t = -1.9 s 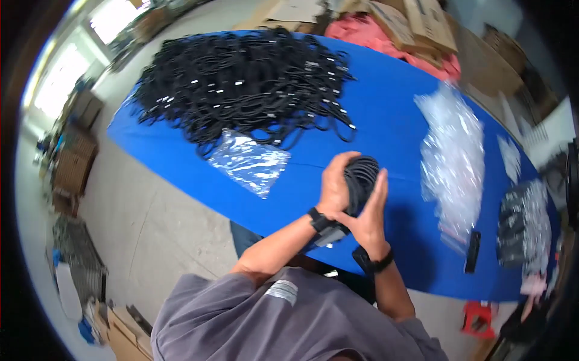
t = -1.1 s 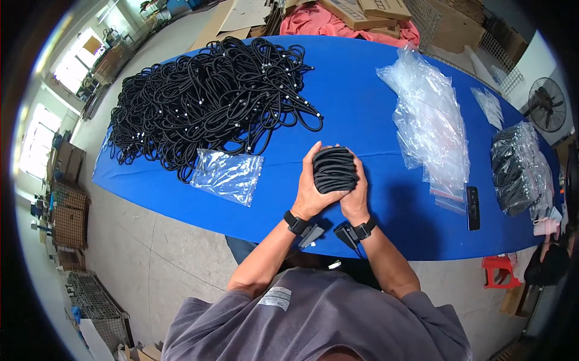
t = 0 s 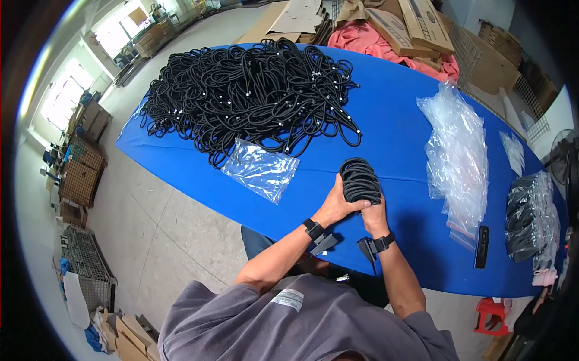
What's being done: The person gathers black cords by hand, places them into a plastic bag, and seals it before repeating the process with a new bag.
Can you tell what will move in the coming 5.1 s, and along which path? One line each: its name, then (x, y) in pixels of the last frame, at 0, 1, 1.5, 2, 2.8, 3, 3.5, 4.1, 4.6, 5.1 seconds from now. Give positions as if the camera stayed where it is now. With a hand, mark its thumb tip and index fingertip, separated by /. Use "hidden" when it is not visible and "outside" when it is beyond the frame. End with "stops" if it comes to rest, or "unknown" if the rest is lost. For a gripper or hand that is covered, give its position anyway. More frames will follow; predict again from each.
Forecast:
coiled bundle of black cords: (360, 182) (351, 181) (355, 199) (352, 203) (359, 207) (359, 207) (350, 206) (336, 209) (338, 210) (337, 196)
clear plastic zip bag: (261, 170) (261, 170) (261, 170) (261, 170) (274, 173) (294, 175) (300, 178) (302, 170) (307, 169) (305, 142)
left hand: (370, 205)/(356, 168) (356, 181)/(354, 171) (358, 173)/(356, 167) (355, 171)/(352, 173) (287, 190)/(283, 189) (307, 194)/(303, 194) (324, 191)/(320, 190) (327, 180)/(320, 183) (333, 197)/(326, 198) (315, 167)/(310, 153)
right hand: (358, 193)/(363, 176) (347, 196)/(353, 173) (353, 213)/(346, 189) (349, 221)/(349, 186) (362, 224)/(354, 202) (362, 225)/(355, 202) (351, 220)/(345, 203) (336, 223)/(340, 204) (333, 223)/(339, 206) (334, 216)/(341, 182)

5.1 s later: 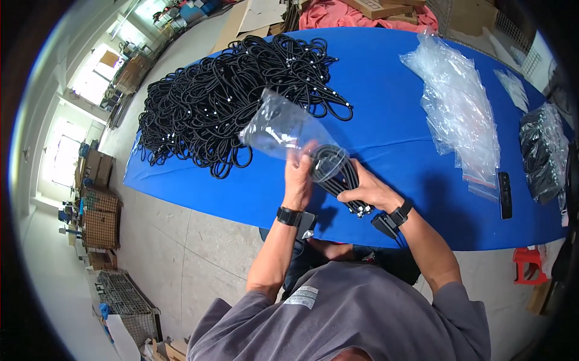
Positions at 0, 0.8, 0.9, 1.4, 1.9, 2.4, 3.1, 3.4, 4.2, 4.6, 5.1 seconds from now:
coiled bundle of black cords: (339, 178) (341, 188) (343, 184) (334, 173) (336, 172) (344, 187) (355, 178) (347, 179) (353, 165) (355, 186) (350, 169)
clear plastic zip bag: (289, 134) (339, 188) (340, 184) (329, 172) (331, 172) (341, 185) (350, 176) (345, 177) (351, 167) (352, 185) (353, 169)
left hand: (307, 155)/(300, 142) (325, 186)/(353, 194) (327, 191)/(350, 199) (319, 175)/(315, 166) (308, 161)/(314, 143) (303, 171)/(312, 150) (338, 188)/(337, 166) (320, 184)/(313, 175) (308, 171)/(305, 170) (313, 178)/(311, 175) (302, 177)/(304, 177)
right hand: (340, 199)/(340, 162) (351, 170)/(364, 181) (355, 169)/(369, 179) (349, 151)/(364, 163) (359, 144)/(363, 146) (372, 154)/(369, 142) (378, 161)/(375, 151) (382, 173)/(384, 168) (378, 166)/(382, 158) (373, 168)/(378, 160) (370, 166)/(374, 158)

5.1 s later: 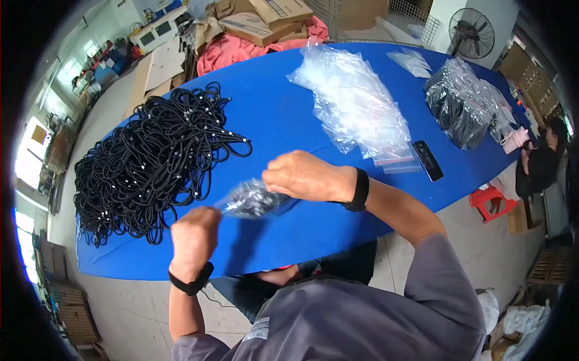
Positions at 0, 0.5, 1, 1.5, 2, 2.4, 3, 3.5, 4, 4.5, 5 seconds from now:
coiled bundle of black cords: (253, 199) (252, 198) (251, 213) (257, 202) (261, 199) (259, 194) (267, 188) (262, 185) (282, 177) (315, 148) (369, 91)
clear plastic zip bag: (252, 199) (250, 199) (250, 209) (255, 200) (258, 196) (257, 191) (265, 186) (260, 182) (279, 171) (316, 141) (371, 86)
left hand: (217, 220)/(220, 219) (211, 219)/(214, 213) (229, 210)/(223, 208) (234, 200)/(229, 199) (254, 186)/(245, 168) (248, 177)/(250, 171) (253, 185)/(256, 177) (266, 195)/(261, 182) (284, 179)/(280, 165) (311, 155)/(303, 133) (301, 156)/(295, 165)
right hand: (266, 191)/(267, 183) (282, 184)/(285, 177) (286, 183)/(289, 177) (275, 172)/(276, 166) (272, 171)/(271, 159) (274, 168)/(275, 145) (266, 192)/(265, 175) (264, 192)/(267, 175) (304, 195)/(306, 180) (327, 170)/(331, 166) (373, 113)/(375, 114)

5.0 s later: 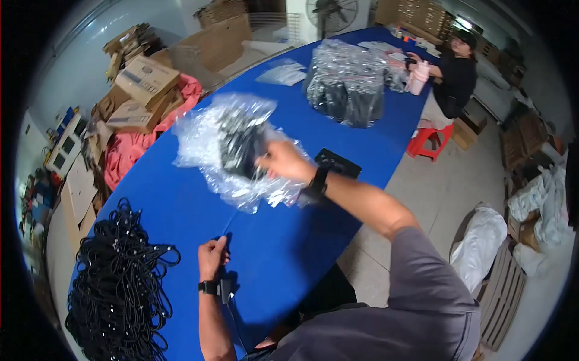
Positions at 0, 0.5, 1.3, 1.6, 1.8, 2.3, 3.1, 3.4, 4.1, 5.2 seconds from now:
coiled bundle of black cords: (242, 144) (306, 89) (318, 92) (315, 91) stops
clear plastic zip bag: (242, 137) (305, 84) (318, 88) (315, 87) stops
clear plastic zip bag: hidden hidden hidden hidden hidden hidden (278, 162) (269, 178) (220, 287) (239, 289)
left hand: (223, 235)/(223, 244) (231, 237)/(231, 254) (234, 243)/(233, 258) (236, 244)/(233, 258) (236, 245)/(234, 258) (235, 240)/(233, 256) (232, 275)/(231, 279) (215, 290)/(214, 282) (199, 302)/(197, 295) (222, 301)/(221, 295)
right hand: (259, 160)/(263, 159) (306, 100)/(311, 101) (323, 102)/(327, 105) (316, 103)/(323, 105) (315, 103)/(322, 105) (283, 119)/(286, 119) (274, 151)/(275, 153) (261, 172)/(256, 168) (245, 274)/(236, 264) (239, 268)/(243, 266)

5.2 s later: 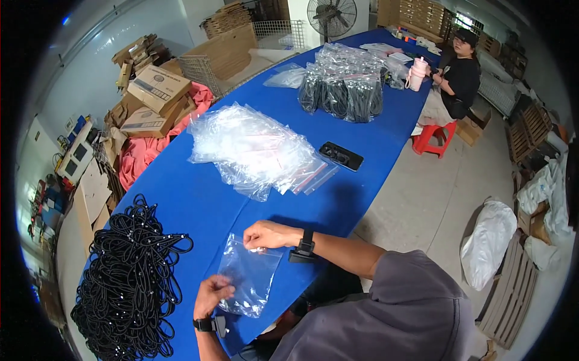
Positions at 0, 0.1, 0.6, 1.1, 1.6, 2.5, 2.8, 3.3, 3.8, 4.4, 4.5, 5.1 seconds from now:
clear plastic zip bag: (246, 275) (245, 276) (231, 293) (228, 292) (230, 284) (227, 300) (224, 295) (222, 287) stops
left hand: (230, 287)/(228, 282) (228, 300)/(225, 296) (192, 299)/(196, 303) (183, 297)/(191, 302) (206, 309)/(208, 310) (212, 333)/(215, 337) (207, 330)/(209, 334) (195, 298)/(197, 298) (226, 298)/(232, 296) outside outside (173, 316)/(187, 317)
right hand: (247, 253)/(250, 252) (249, 247)/(251, 250) (247, 270)/(251, 273) (248, 273)/(251, 278) (253, 264)/(253, 267) (237, 276)/(241, 278) (238, 272)/(240, 274) (234, 266)/(240, 271) (241, 262)/(252, 262) (335, 281)/(328, 285) (319, 318)/(314, 323) (291, 258)/(283, 234)

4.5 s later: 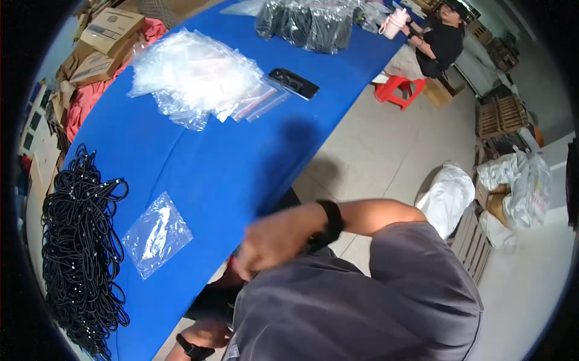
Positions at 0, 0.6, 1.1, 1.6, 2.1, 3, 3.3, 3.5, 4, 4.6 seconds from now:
loose bunch of black cords: hidden hidden hidden (86, 226) (94, 218) (78, 217) (72, 219) (59, 200) (101, 182) (118, 165)
left hand: (229, 340)/(229, 337) (111, 280)/(124, 278) (125, 199)/(135, 201) (128, 205)/(135, 205) (131, 199)/(137, 197) (134, 196)/(139, 192) (134, 196)/(137, 192) (136, 194)/(140, 190) (133, 198)/(130, 185) (137, 195)/(135, 184)
right hand: (258, 271)/(254, 277) (230, 197)/(220, 169) (249, 185)/(230, 163) (112, 205)/(101, 204) (104, 220)/(88, 227) (78, 227)/(63, 202) (77, 234)/(70, 211) (63, 205)/(61, 192) (105, 171)/(98, 165) (121, 158)/(108, 145)

